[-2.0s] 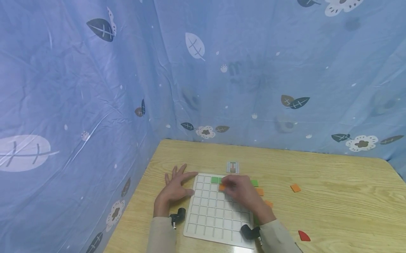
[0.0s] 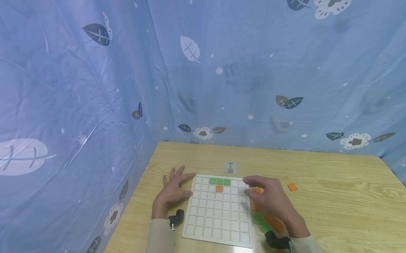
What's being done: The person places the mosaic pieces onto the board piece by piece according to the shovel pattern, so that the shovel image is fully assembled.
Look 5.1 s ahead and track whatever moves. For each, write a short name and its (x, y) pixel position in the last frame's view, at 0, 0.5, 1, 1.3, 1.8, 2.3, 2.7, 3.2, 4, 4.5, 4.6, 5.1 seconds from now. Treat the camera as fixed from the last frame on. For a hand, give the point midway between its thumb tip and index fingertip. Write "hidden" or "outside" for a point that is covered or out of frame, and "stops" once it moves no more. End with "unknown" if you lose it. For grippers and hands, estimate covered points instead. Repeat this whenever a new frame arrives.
orange square tile: (266, 204) (266, 204) (266, 204) (266, 204) (266, 204) (266, 204) (266, 204) (269, 203) (267, 198) (257, 193) (255, 192) (243, 189)
right hand: (246, 187) (265, 187) (269, 197) (269, 203) (267, 205) (268, 205) (269, 204) (271, 204) (269, 198) (260, 194) (258, 193) (246, 189)

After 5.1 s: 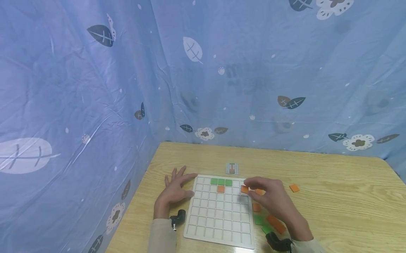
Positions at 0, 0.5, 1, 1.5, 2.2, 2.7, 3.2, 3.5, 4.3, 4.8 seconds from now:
orange square tile: (244, 189) (237, 189) (228, 191) (223, 195) (219, 196) stops
right hand: (248, 190) (239, 190) (231, 192) (225, 195) (221, 197) (221, 196) (222, 196) (228, 197) (267, 189) (263, 183)

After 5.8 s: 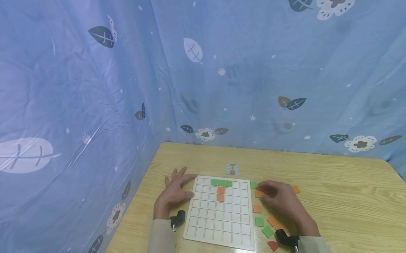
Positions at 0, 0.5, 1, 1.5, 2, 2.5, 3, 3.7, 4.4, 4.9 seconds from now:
orange square tile: (259, 194) (259, 194) (259, 188) (247, 190) (232, 198) (223, 202) (221, 206) stops
right hand: (261, 194) (262, 194) (262, 188) (251, 191) (235, 199) (225, 204) (224, 206) (221, 207) (220, 207) (228, 199)

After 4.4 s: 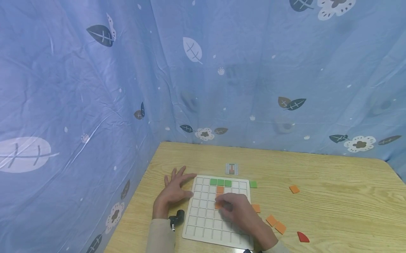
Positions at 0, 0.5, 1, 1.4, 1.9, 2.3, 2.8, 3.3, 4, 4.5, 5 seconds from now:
orange square tile: (294, 189) (294, 189) (294, 189) (294, 189) (294, 189) (293, 190) (293, 190) (293, 190) (263, 190) (237, 197) (222, 208)
right hand: (219, 207) (227, 199) (251, 185) (276, 178) (294, 182) (296, 188) (295, 191) (296, 190) (267, 190) (239, 199) (224, 210)

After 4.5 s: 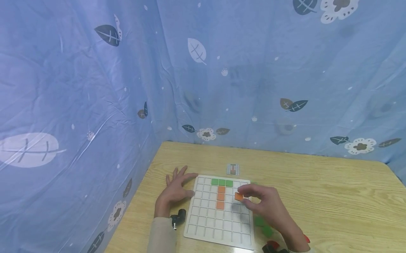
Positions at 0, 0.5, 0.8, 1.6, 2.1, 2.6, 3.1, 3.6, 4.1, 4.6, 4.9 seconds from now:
orange square tile: (239, 197) (224, 208) (222, 211) (219, 214) stops
right hand: (241, 199) (226, 209) (222, 213) (219, 215) (219, 215) (229, 212) (253, 213) (275, 220) (277, 227) stops

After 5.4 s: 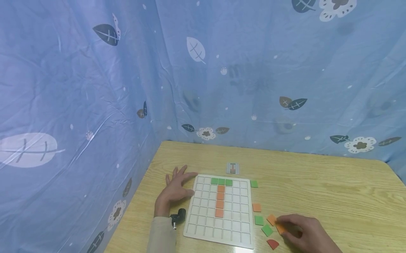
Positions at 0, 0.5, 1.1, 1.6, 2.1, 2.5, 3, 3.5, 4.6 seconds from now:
orange square tile: (280, 228) (280, 229) (272, 217) (254, 208) (239, 209) (232, 212) (228, 214) stops
right hand: (281, 231) (283, 233) (276, 220) (257, 210) (242, 211) (234, 214) (231, 216) (230, 215) (246, 213)

